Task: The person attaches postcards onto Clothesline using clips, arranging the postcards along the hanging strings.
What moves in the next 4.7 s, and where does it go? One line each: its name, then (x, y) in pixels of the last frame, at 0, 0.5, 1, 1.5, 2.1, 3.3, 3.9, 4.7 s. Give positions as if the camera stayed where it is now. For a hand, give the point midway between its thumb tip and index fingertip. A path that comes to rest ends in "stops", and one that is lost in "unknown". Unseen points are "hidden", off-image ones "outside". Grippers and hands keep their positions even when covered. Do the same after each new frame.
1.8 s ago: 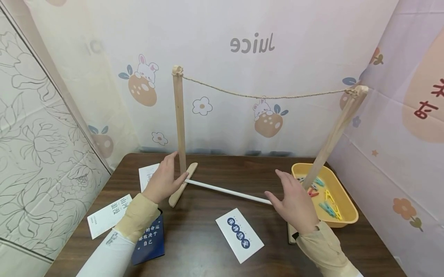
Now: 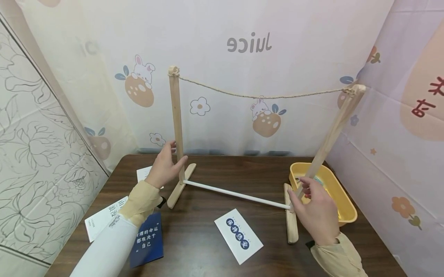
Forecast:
left hand: (186, 149) (188, 145) (188, 141) (188, 139) (190, 140) (188, 141) (186, 142) (182, 143)
right hand: (302, 187) (310, 185) (316, 181) (320, 177) (320, 171) (315, 173) (313, 168) (308, 164)

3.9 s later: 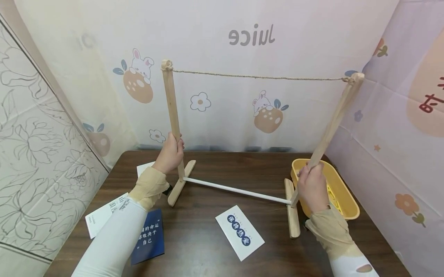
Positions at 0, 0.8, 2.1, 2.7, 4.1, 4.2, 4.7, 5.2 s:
wooden clothesline rack with string: (236, 190) (235, 189) (227, 189) stops
left hand: (187, 138) (183, 139) (170, 147) (171, 147) (171, 147) (171, 147) (173, 150) (167, 146)
right hand: (315, 165) (311, 160) (298, 152) (298, 153) (308, 151) (310, 151) (314, 152) (317, 154)

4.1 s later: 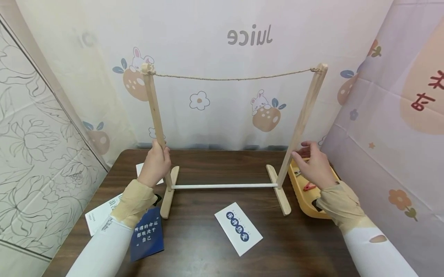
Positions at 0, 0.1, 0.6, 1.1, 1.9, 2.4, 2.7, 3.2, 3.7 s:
left hand: (171, 145) (171, 145) (173, 147) (167, 144) (175, 154) (189, 163) (197, 168) (206, 177) (216, 184)
right hand: (305, 148) (306, 148) (311, 149) (313, 151) (317, 162) (315, 173) (314, 179) (316, 182) (315, 183)

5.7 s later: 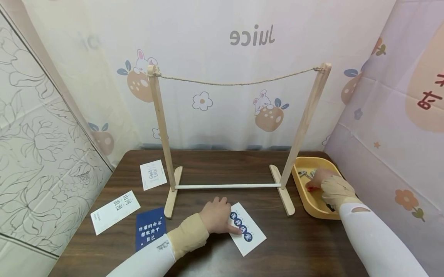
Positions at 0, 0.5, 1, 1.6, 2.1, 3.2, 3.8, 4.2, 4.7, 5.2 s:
white postcard with blue circles: (241, 229) (241, 229) (238, 230) (233, 230) (233, 230) (232, 218) (225, 210) (221, 204) (220, 201) (217, 193)
red clothes clip: (312, 189) (312, 190) (313, 192) (311, 192) (313, 192) (313, 187) (311, 180) (309, 172) (307, 167) (306, 166)
left hand: (240, 226) (238, 226) (236, 226) (233, 226) (233, 225) (232, 210) (228, 198) (224, 194) (221, 194) (219, 189)

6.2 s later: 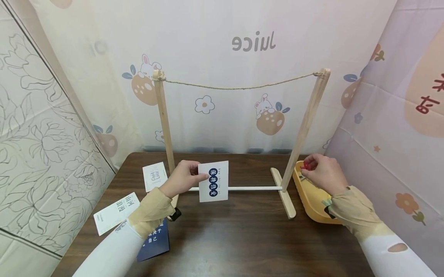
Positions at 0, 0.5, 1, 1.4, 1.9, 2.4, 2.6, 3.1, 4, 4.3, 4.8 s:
white postcard with blue circles: (214, 182) (210, 174) (206, 167) (201, 161) (197, 157) (194, 153) (192, 152) (191, 149) (187, 139) (185, 136) (183, 132)
red clothes clip: (307, 165) (305, 163) (302, 159) (297, 157) (288, 155) (279, 154) (274, 154) (263, 151) (249, 139) (245, 135) (238, 126)
left hand: (214, 177) (210, 171) (205, 163) (201, 158) (196, 153) (193, 149) (192, 148) (190, 144) (186, 134) (184, 130) (183, 125)
right hand: (312, 169) (308, 167) (307, 165) (302, 161) (293, 159) (284, 157) (280, 157) (269, 154) (255, 141) (251, 137) (244, 129)

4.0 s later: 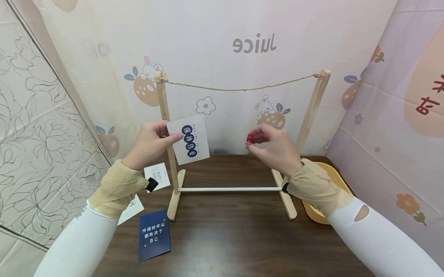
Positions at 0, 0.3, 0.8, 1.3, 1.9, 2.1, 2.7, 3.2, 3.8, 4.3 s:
white postcard with blue circles: (189, 140) (186, 137) (184, 133) (185, 128) (183, 124) (182, 122) (179, 119) (179, 117) (177, 115) hidden
red clothes clip: (250, 139) (246, 135) (239, 126) (232, 117) (223, 103) (221, 99) (211, 90) (205, 83) (198, 79) hidden
left hand: (188, 134) (186, 131) (184, 126) (185, 120) (183, 114) (182, 114) (179, 110) (179, 107) (178, 105) unknown
right hand: (256, 142) (252, 138) (245, 130) (239, 119) (230, 104) (227, 102) (219, 91) (213, 84) (206, 80) unknown

